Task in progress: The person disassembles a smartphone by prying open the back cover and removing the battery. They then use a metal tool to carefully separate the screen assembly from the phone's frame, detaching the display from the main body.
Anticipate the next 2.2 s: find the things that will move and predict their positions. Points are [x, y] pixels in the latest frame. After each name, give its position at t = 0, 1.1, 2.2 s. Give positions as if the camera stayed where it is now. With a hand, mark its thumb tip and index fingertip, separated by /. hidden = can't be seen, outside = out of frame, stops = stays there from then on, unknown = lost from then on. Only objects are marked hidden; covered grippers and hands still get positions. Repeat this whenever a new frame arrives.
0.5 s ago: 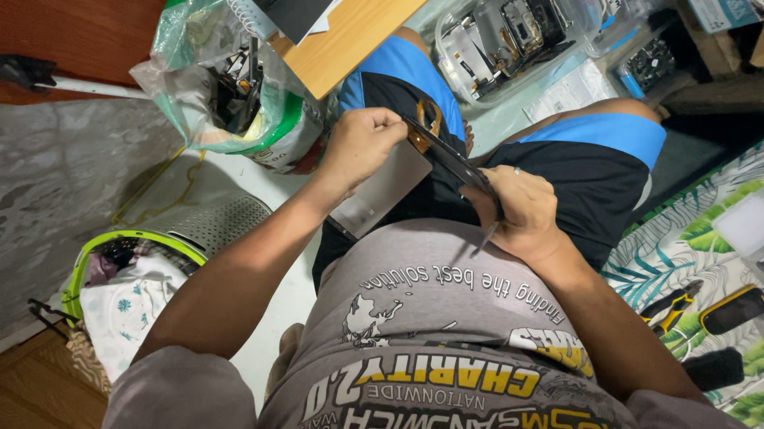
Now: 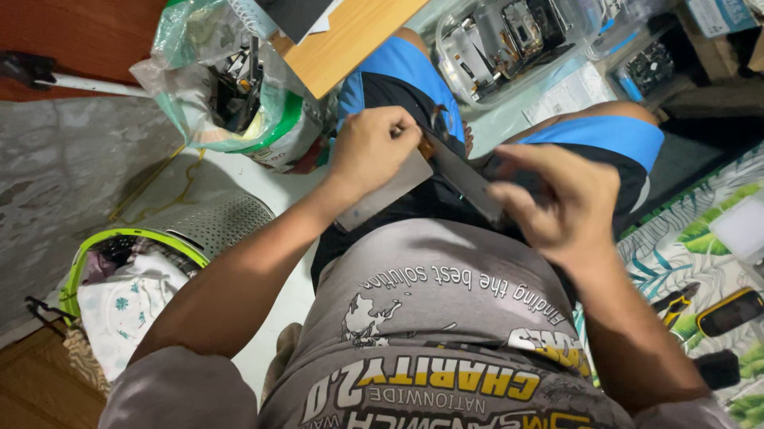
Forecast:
metal phone frame: [463, 181] [445, 145] [539, 113]
left hand: [418, 129]/[415, 129] [417, 124]/[413, 126] [425, 133]/[432, 119]
right hand: [482, 187]/[499, 150] [441, 147]/[453, 151] [559, 85]/[567, 93]

